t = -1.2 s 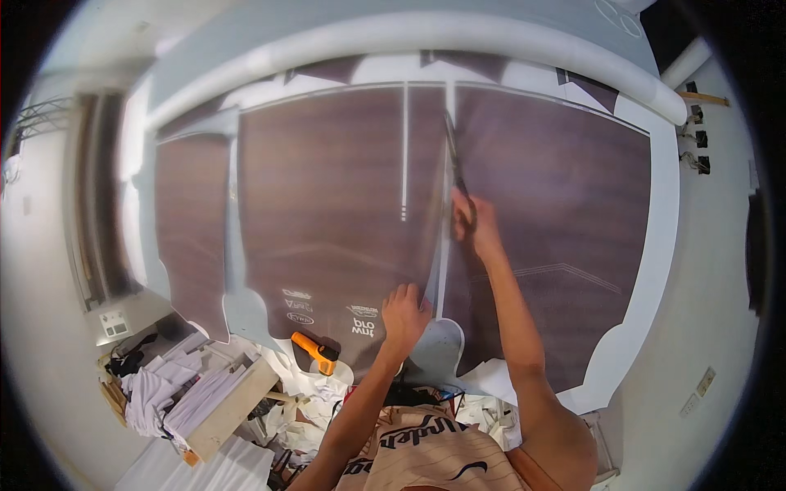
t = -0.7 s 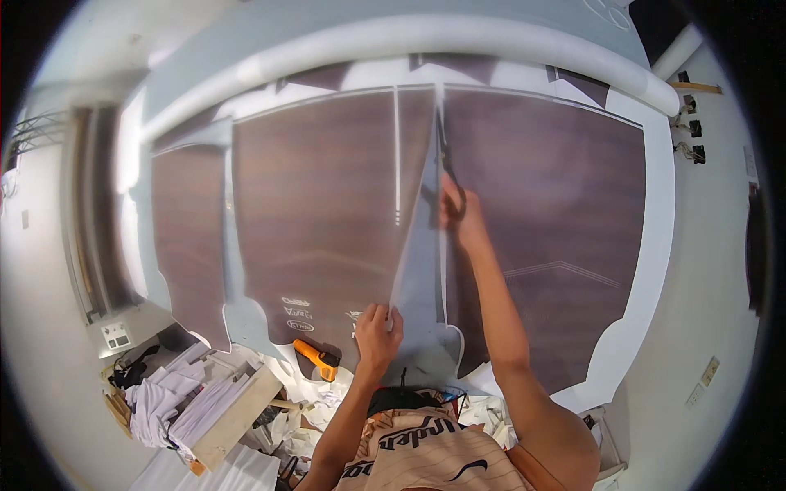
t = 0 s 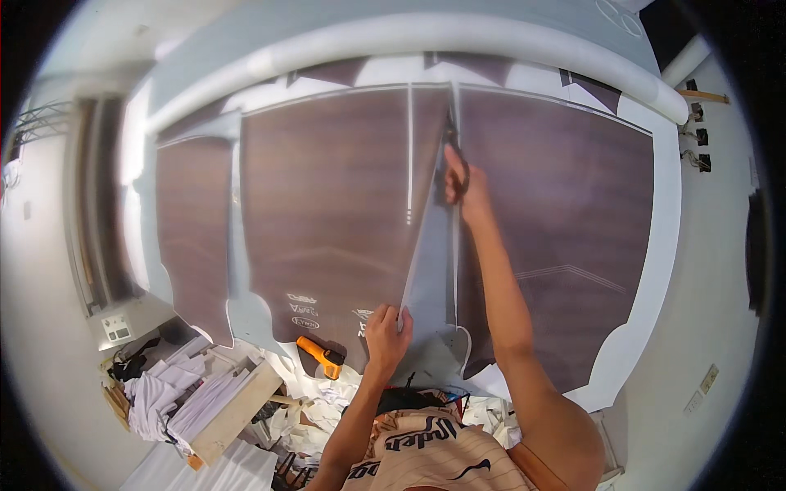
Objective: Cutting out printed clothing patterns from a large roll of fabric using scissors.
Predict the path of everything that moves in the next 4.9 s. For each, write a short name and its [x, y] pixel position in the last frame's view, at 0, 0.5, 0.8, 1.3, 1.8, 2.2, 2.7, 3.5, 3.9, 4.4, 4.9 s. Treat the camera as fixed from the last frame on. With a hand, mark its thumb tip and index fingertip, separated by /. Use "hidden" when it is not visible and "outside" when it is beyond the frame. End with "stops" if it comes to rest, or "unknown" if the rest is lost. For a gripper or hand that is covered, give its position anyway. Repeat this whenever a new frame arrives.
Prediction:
large black scissors: [452, 145] [465, 175] [501, 146] [508, 91] [503, 84] [493, 83] [469, 76] [425, 73] [409, 74] [370, 78] [332, 87]
brown shirt pattern panel with white logos: [334, 216] [336, 218] [338, 212] [347, 206] [353, 205] [352, 205] [352, 204] [348, 207] [342, 211] [333, 214] [322, 224]
left hand: [404, 311]/[399, 314] [408, 310]/[403, 316] [405, 312]/[399, 316] [419, 317]/[415, 316] [426, 318]/[423, 316] [429, 317]/[426, 315] [430, 319]/[427, 317] stops
right hand: [448, 151]/[454, 178] [461, 190]/[469, 214] [518, 154]/[520, 183] [526, 92]/[541, 111] [532, 95]/[543, 95] [520, 91]/[531, 92] [480, 82]/[495, 84] [425, 80]/[443, 81] [402, 84]/[422, 84] [361, 88]/[384, 85] [327, 94]/[349, 91]

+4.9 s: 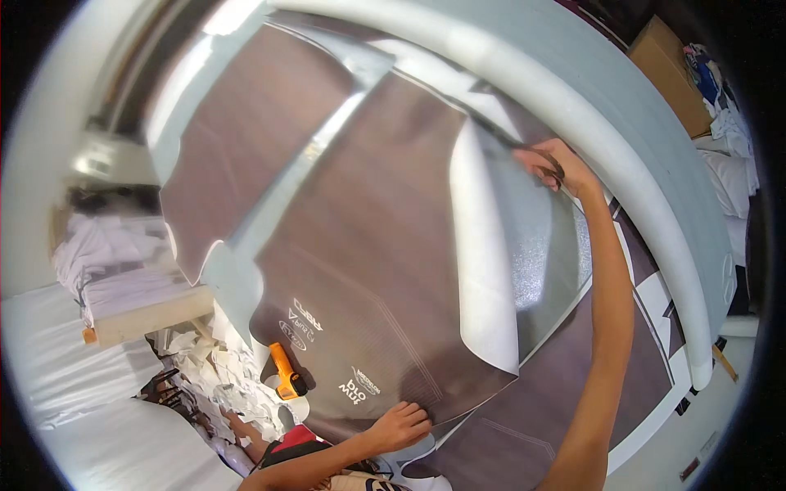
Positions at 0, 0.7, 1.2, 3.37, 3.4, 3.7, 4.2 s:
large black scissors: [528, 151] [474, 109] [485, 139] [368, 394] [367, 393] [337, 387] [263, 306]
brown shirt pattern panel with white logos: [383, 255] [366, 255] [360, 269] [326, 316] [324, 314] [286, 302] [256, 280]
orange infrared thermometer gun: [286, 372] [286, 372] [286, 372] [280, 364] [278, 360] [256, 347] [241, 330]
left hand: [426, 429]/[426, 426] [426, 432]/[425, 428] [395, 426]/[389, 414] [227, 339]/[220, 324] [225, 335]/[217, 320] [212, 303]/[204, 284] [191, 288]/[187, 273]
right hand: [519, 155]/[538, 172] [464, 115]/[490, 130] [471, 163]/[503, 172] [345, 391]/[355, 397] [345, 387]/[354, 393] [319, 373]/[331, 380] [260, 327]/[268, 333]

